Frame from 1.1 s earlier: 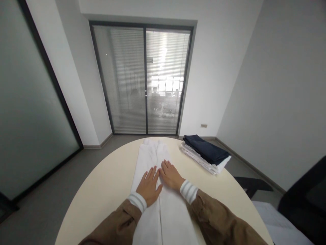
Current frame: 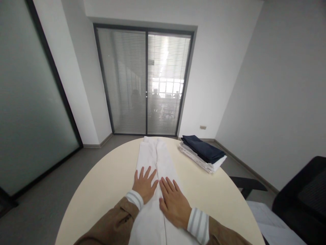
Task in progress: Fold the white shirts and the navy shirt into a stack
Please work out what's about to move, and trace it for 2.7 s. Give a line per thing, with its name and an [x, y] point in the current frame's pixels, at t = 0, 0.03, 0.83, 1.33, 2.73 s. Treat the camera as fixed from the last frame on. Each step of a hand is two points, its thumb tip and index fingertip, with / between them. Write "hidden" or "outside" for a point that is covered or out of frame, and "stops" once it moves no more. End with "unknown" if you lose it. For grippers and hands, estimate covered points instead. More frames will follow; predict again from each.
white shirt: [157, 189] [157, 189] [158, 182] [156, 181] [160, 199]
left hand: [156, 181]/[156, 171] [157, 181]/[156, 171] [141, 164]/[144, 159] [144, 158]/[144, 152] [142, 169]/[142, 168]
right hand: [161, 198]/[159, 181] [160, 199]/[158, 181] [169, 163]/[170, 156] [166, 156]/[166, 151] [175, 191]/[180, 161]

